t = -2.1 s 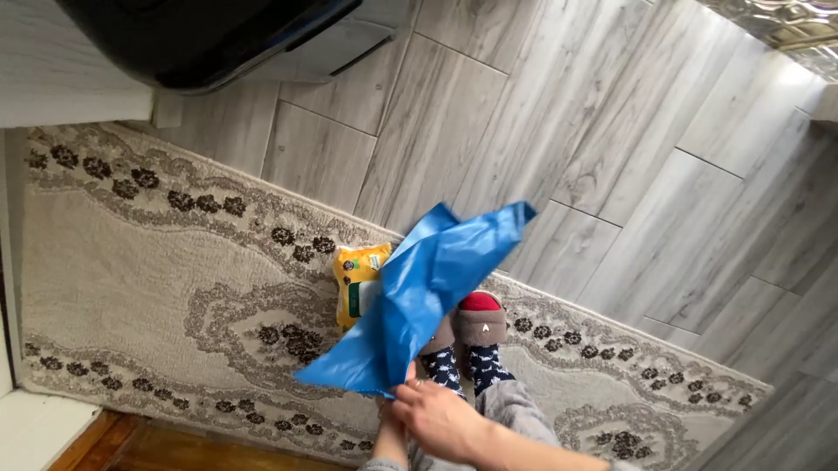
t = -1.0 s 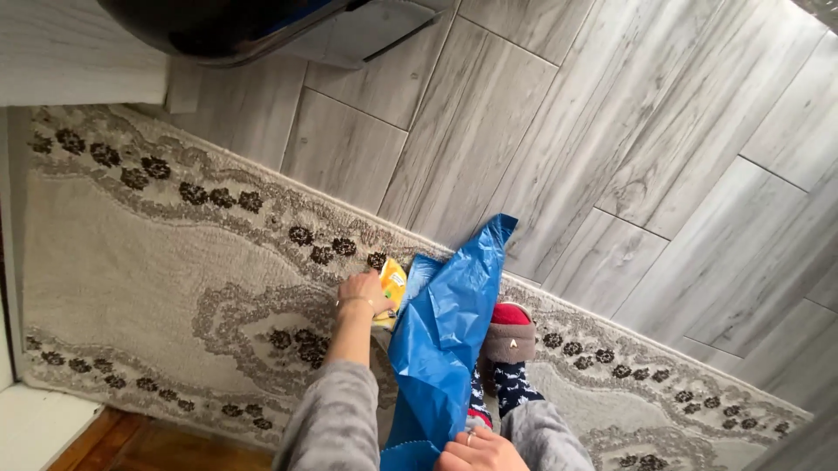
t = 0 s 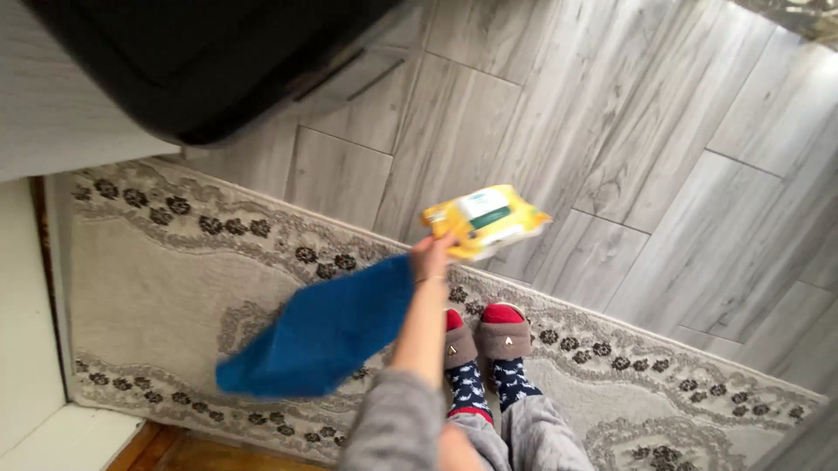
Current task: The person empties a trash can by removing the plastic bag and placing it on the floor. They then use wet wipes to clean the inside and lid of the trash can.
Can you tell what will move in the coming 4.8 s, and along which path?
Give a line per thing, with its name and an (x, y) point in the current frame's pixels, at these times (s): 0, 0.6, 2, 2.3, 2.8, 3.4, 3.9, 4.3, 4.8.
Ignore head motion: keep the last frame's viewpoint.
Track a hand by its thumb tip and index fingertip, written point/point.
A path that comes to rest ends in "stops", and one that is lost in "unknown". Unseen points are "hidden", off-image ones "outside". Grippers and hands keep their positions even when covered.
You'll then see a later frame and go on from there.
yellow wet wipes pack: (486, 220) (565, 228) stops
black trash can lid: (209, 52) (209, 52) outside outside outside (316, 47) hidden hidden hidden
left hand: (453, 236)/(447, 237) (483, 293)/(487, 287) outside/(291, 68) outside/(284, 80) (298, 183)/(343, 208) (377, 316)/(409, 320) unknown

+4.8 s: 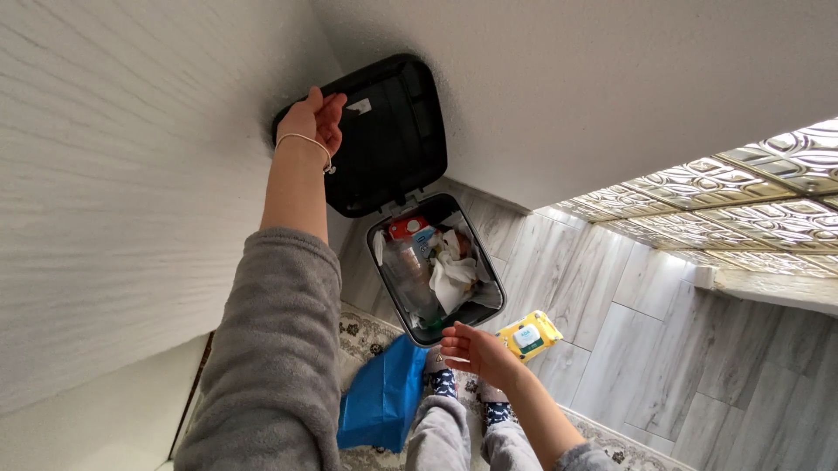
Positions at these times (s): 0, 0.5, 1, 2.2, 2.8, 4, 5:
left hand: (317, 90)/(335, 99) (341, 177)/(349, 177) (376, 297)/(381, 293) (494, 290)/(489, 286) (492, 290)/(488, 293) (457, 295)/(452, 297) (456, 291)/(453, 295)
right hand: (454, 324)/(444, 334) (487, 327)/(482, 331) (498, 331)/(506, 328) (505, 290)/(500, 282) (505, 291)/(500, 283) (488, 297)/(491, 296) (469, 309)/(470, 310)

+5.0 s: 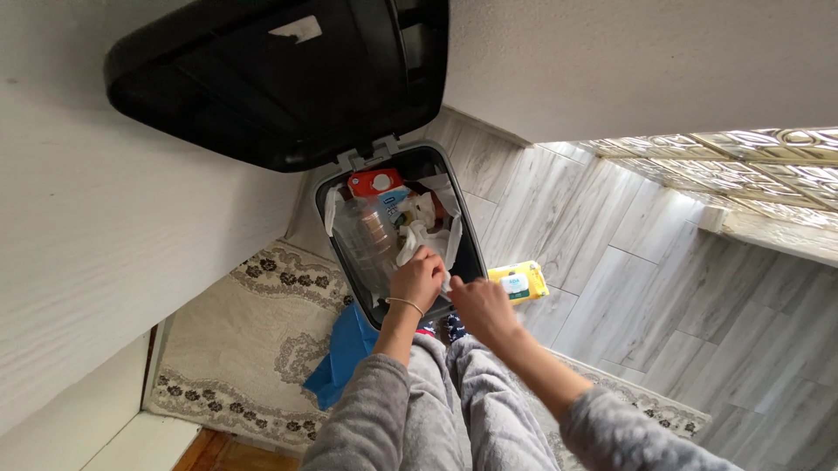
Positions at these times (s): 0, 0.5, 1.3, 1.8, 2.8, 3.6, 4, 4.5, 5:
left hand: (442, 271)/(439, 276) (442, 220)/(440, 211) (456, 191)/(442, 194) (452, 208)/(438, 209) (348, 220)/(341, 216) (362, 235)/(363, 238) (398, 231)/(393, 229) (398, 264)/(397, 267) (395, 299)/(385, 296)
right hand: (458, 295)/(459, 297) (443, 303)/(452, 305) (462, 262)/(468, 271) (461, 263)/(463, 267) (442, 220)/(440, 218) (427, 230)/(428, 222) (406, 237)/(382, 216) (407, 231)/(391, 226) (422, 219)/(410, 216)

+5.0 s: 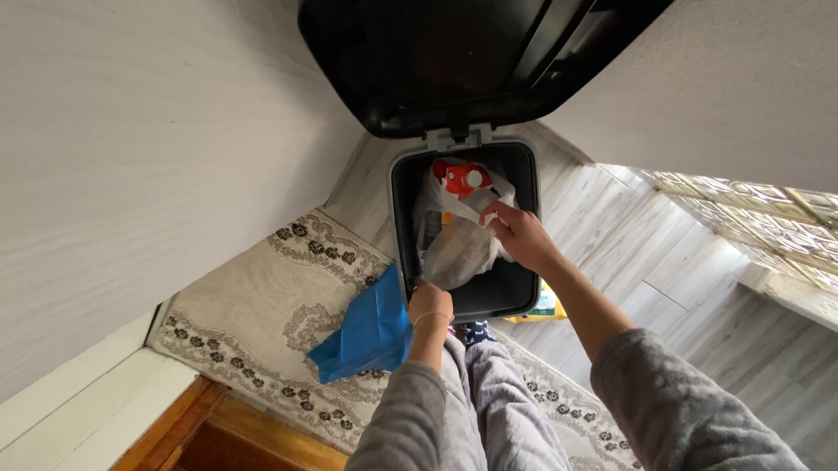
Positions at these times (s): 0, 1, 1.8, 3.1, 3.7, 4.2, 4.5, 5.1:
white plastic bag full of trash: (458, 225) (461, 223) (472, 248) (773, 464) (659, 279) (668, 221) (653, 219) (654, 222)
left hand: (436, 293)/(425, 288) (426, 301)/(426, 305) (433, 344)/(436, 354) outside (645, 223)/(627, 237) (653, 214)/(650, 215) (637, 258)/(633, 259) (610, 279)/(608, 282)
right hand: (495, 220)/(482, 215) (498, 221)/(485, 217) (533, 252)/(516, 249) outside (766, 323)/(760, 318) (758, 248)/(747, 239) (754, 254)/(744, 245) (756, 258)/(755, 249)

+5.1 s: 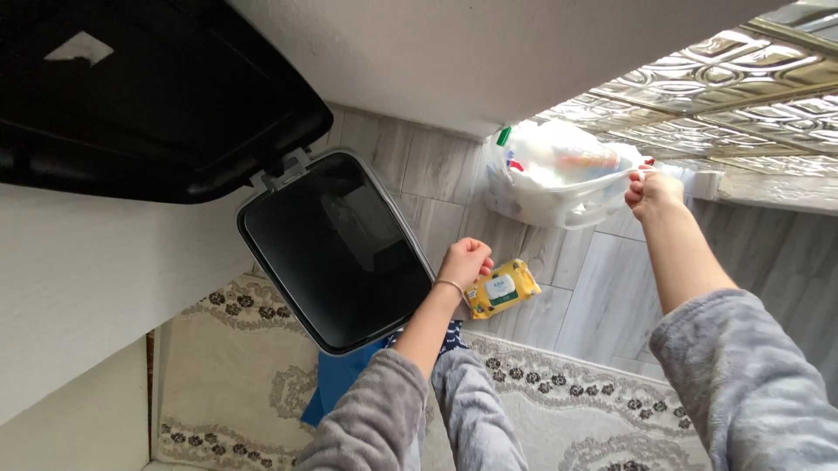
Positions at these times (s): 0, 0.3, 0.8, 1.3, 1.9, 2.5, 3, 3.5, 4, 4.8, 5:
small white and blue paper scrap: hidden hidden hidden hidden (327, 287) (329, 297) (348, 307) (358, 232) (367, 230) (539, 250) (597, 226)
left hand: (487, 252)/(488, 255) (492, 265)/(493, 268) (461, 308)/(462, 313) (368, 402)/(374, 409) (362, 402)/(366, 399) (337, 394)/(336, 393) (286, 355)/(293, 342) (299, 333)/(299, 328) (307, 340)/(305, 339) (314, 413)/(315, 405) (372, 419)/(372, 412)
right hand: (648, 175)/(642, 166) (638, 159)/(631, 159) (672, 179)/(658, 195) (479, 347)/(473, 368) (334, 326)/(336, 306) (336, 310)/(338, 296) (349, 335)/(358, 308) (356, 236)/(363, 232) (360, 232)/(365, 227) (536, 276)/(542, 272) (587, 240)/(601, 241)

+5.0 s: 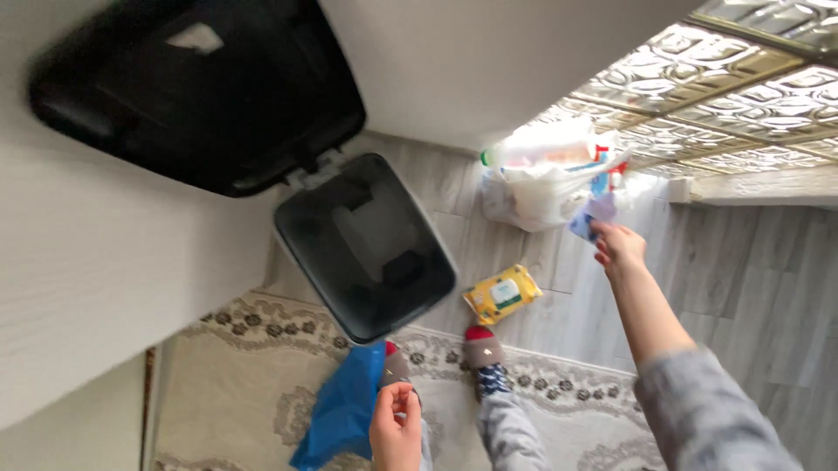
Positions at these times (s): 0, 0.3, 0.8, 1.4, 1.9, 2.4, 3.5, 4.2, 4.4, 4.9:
yellow wet wipes pack: (503, 293) (503, 293) (503, 293) (503, 293) (503, 293) (503, 293) (503, 293) (502, 292) (495, 294) (487, 349)
small white and blue paper scrap: (593, 217) (588, 192) (460, 219) (460, 219) (460, 219) (459, 224) (595, 184) stops
left hand: (412, 395)/(410, 389) (490, 408)/(489, 402) (487, 415)/(487, 410) (544, 429)/(543, 426) (500, 358)/(501, 357) (503, 344)/(493, 341) (510, 383)/(511, 385) (529, 351)/(524, 353) (521, 362)/(515, 362) (492, 382)/(473, 366)
right hand: (589, 223)/(601, 224) (597, 193)/(604, 195) (613, 196)/(610, 190) (549, 243)/(550, 242) (497, 248)/(501, 242) (464, 228)/(468, 222) (562, 241)/(564, 238) (503, 292)/(491, 278) (505, 295)/(492, 282) (510, 363)/(509, 332)

